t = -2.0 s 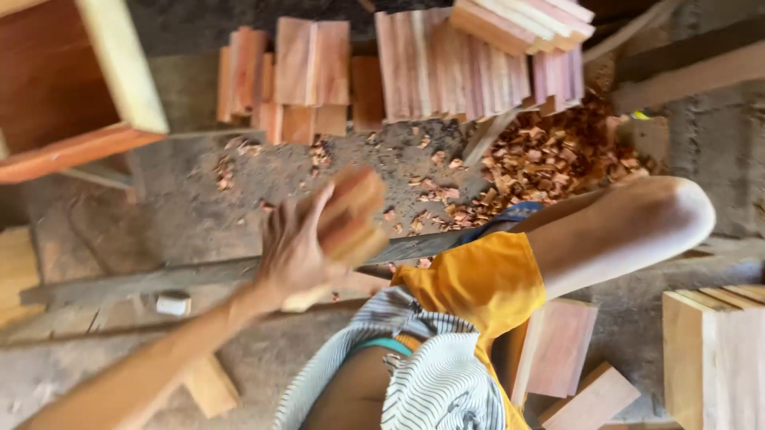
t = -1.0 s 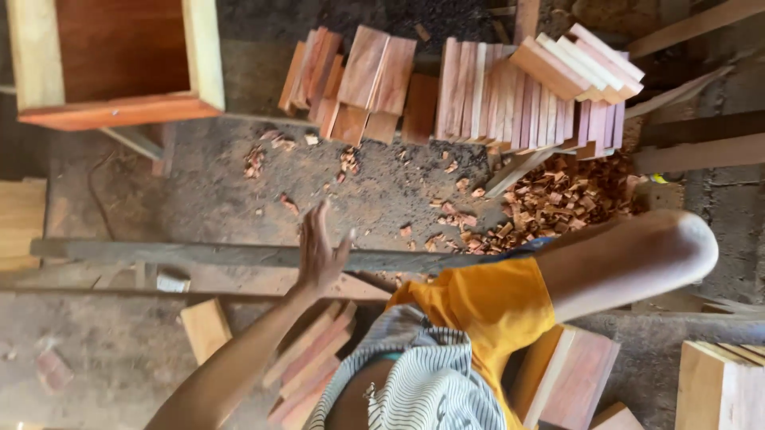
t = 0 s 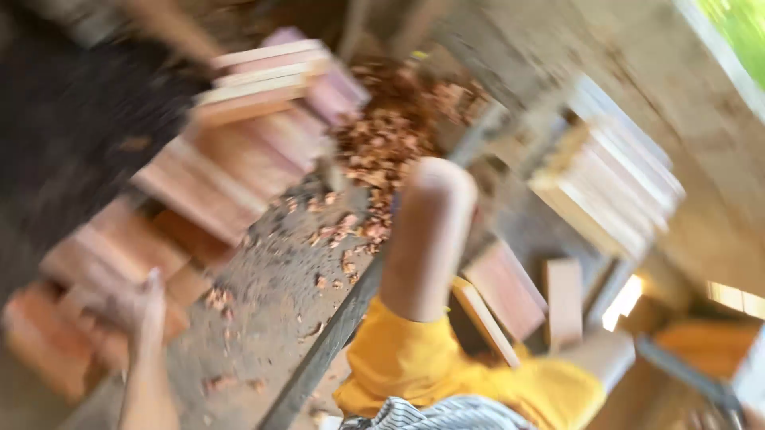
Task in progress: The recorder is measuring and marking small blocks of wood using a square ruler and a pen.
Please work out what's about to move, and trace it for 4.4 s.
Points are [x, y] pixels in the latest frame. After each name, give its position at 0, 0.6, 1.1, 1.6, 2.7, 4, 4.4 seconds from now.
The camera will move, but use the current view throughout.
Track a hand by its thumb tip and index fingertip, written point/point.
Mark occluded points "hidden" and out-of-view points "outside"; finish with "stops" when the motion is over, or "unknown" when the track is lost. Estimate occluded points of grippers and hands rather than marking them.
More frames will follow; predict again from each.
steel try square with black handle: hidden [640, 403] [649, 375] [638, 332] [643, 269] [649, 327] [647, 335]
ballpoint pen with black cap: hidden outside [640, 414] [610, 356] [622, 297] [633, 358] [633, 366]
left hand: [164, 269]/[90, 263] [557, 206]/[587, 156] [541, 203]/[538, 168] [557, 202]/[551, 179] [538, 193]/[540, 176] [562, 239]/[604, 226] [562, 230]/[594, 224]

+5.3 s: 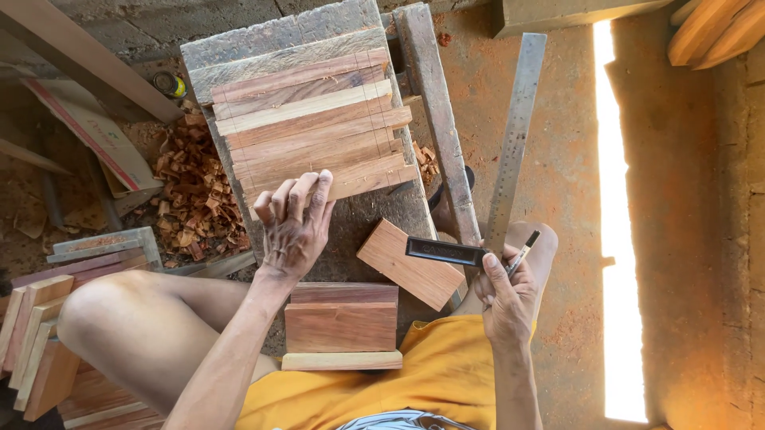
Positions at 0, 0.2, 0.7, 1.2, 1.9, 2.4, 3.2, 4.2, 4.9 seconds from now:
steel try square with black handle: [502, 201] [504, 205] [462, 197] [372, 172] [363, 151] stops
ballpoint pen with black cap: [518, 259] [519, 261] [487, 254] [417, 228] [412, 212] stops
left hand: [334, 203]/[327, 172] [332, 200]/[327, 171] [335, 201]/[363, 185] [353, 235]/[354, 184] [342, 230]/[358, 197] stops
right hand: [491, 258]/[485, 247] [493, 260]/[488, 249] [461, 257]/[457, 245] [392, 235]/[388, 226] [380, 212]/[375, 212] stops

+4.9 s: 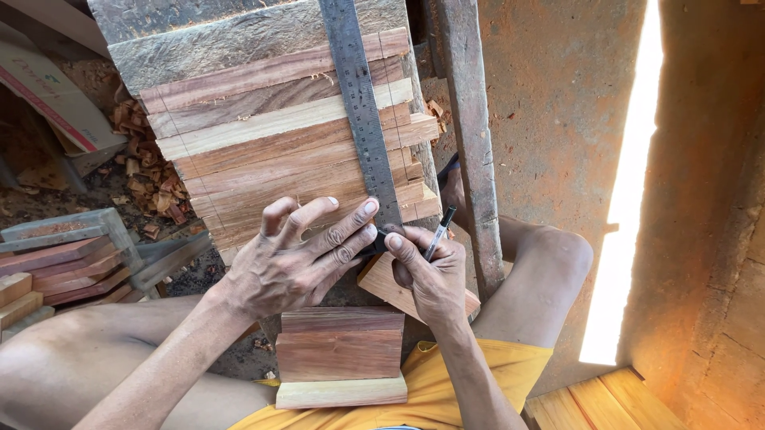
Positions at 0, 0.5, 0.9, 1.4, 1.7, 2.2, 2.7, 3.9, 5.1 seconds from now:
ballpoint pen with black cap: [435, 239] [485, 271] [443, 254] [442, 252] [446, 260] [448, 254] [444, 253] [447, 236] [521, 259]
left hand: [346, 264]/[371, 231] [345, 266]/[369, 233] [343, 266]/[369, 232] [344, 265]/[370, 230] [345, 265]/[370, 232] [345, 266]/[370, 232] [344, 268]/[370, 233] [355, 254]/[386, 227] [355, 254]/[384, 223]
right hand: [394, 242]/[386, 233] [479, 256]/[464, 237] [427, 237]/[424, 218] [425, 233]/[422, 217] [431, 240]/[426, 228] [430, 238]/[429, 221] [429, 235]/[424, 221] [409, 235]/[399, 228] [531, 250]/[494, 227]

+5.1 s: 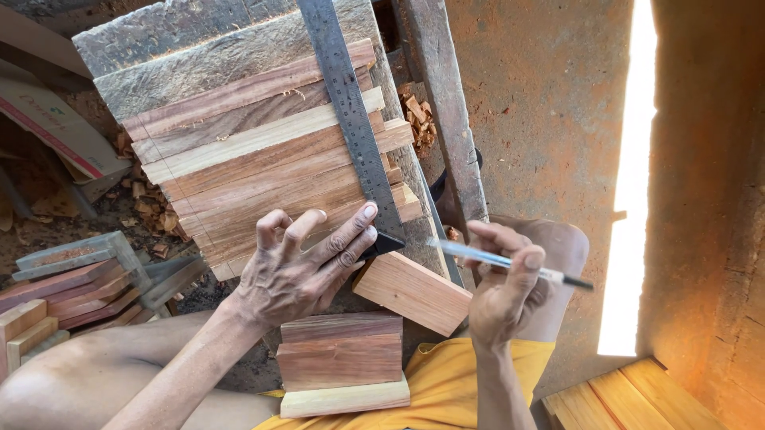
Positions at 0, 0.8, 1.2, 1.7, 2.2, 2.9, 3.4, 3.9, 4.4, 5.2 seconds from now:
steel try square with black handle: [366, 161] [367, 162] [368, 163] [371, 166] [259, 247] [256, 217] [256, 217] [240, 229] [243, 229] [230, 197]
ballpoint pen with black cap: [508, 263] [442, 253] [441, 253] [450, 251] [431, 256] [405, 263] [399, 261] [418, 287] [277, 260] [185, 233]
left hand: [347, 264]/[373, 233] [351, 267]/[372, 233] [351, 271]/[374, 234] [345, 265]/[373, 238] [278, 331]/[256, 318] [301, 288]/[291, 271] [282, 286]/[290, 271] [273, 285]/[283, 272] [272, 286]/[286, 268] [265, 282]/[284, 258]
right hand: [517, 254]/[481, 231] [423, 232]/[420, 213] [424, 234]/[419, 217] [436, 235]/[420, 239] [314, 355]/[324, 329] [378, 241]/[377, 250] [376, 241]/[375, 249] [395, 263]/[387, 263] [256, 270]/[254, 255] [183, 268]/[185, 255]

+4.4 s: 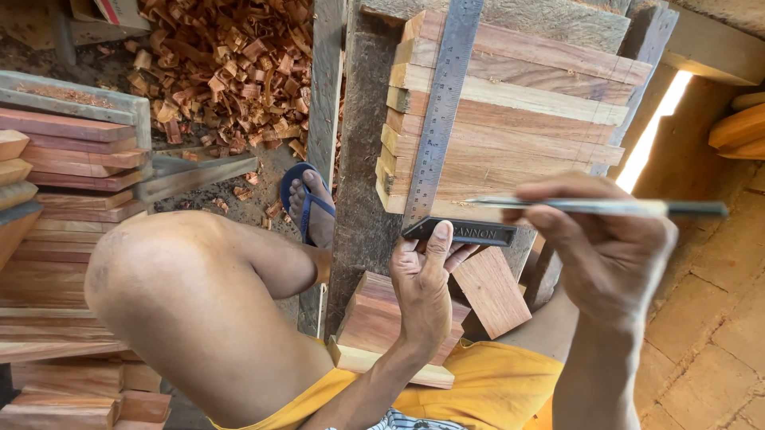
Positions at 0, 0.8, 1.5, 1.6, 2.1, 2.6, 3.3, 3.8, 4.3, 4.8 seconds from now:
steel try square with black handle: [429, 161] [434, 125] [432, 118] [432, 117] [433, 112] [433, 107] [414, 150] [413, 147] [411, 141] [411, 129]
ballpoint pen with black cap: [598, 208] [444, 141] [428, 147] [427, 147] [429, 135] [430, 126] [551, 100] [534, 116] [470, 131] [440, 139]
left hand: [442, 229]/[450, 217] [440, 223]/[446, 207] [439, 221]/[446, 209] [439, 222]/[446, 210] [438, 220]/[446, 210] [437, 220]/[444, 206] [427, 222]/[433, 207] [425, 223]/[430, 206] stops
right hand: [538, 209]/[535, 193] [418, 174]/[416, 162] [409, 177]/[407, 159] [408, 178]/[408, 161] [407, 169]/[409, 155] [409, 159]/[409, 143] [497, 130]/[492, 132] [483, 146]/[477, 139] [424, 165]/[420, 156] [403, 172]/[401, 160]

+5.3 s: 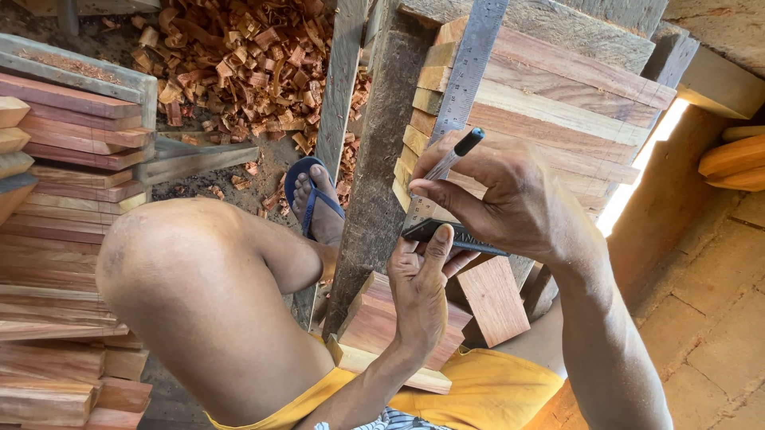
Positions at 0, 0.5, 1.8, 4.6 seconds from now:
steel try square with black handle: [448, 123] [439, 157] [542, 362] [553, 360]
ballpoint pen with black cap: [445, 165] [521, 131] [533, 414] hidden
bunch of tan wood blocks: [502, 176] [502, 176] [502, 176] [68, 305]
left hand: [443, 231]/[451, 219] [446, 235]/[450, 219] [455, 243]/[510, 218] [111, 324]/[78, 275]
right hand: [419, 189]/[423, 178] [476, 167]/[463, 166] [520, 422]/[534, 401] [509, 397]/[517, 391]

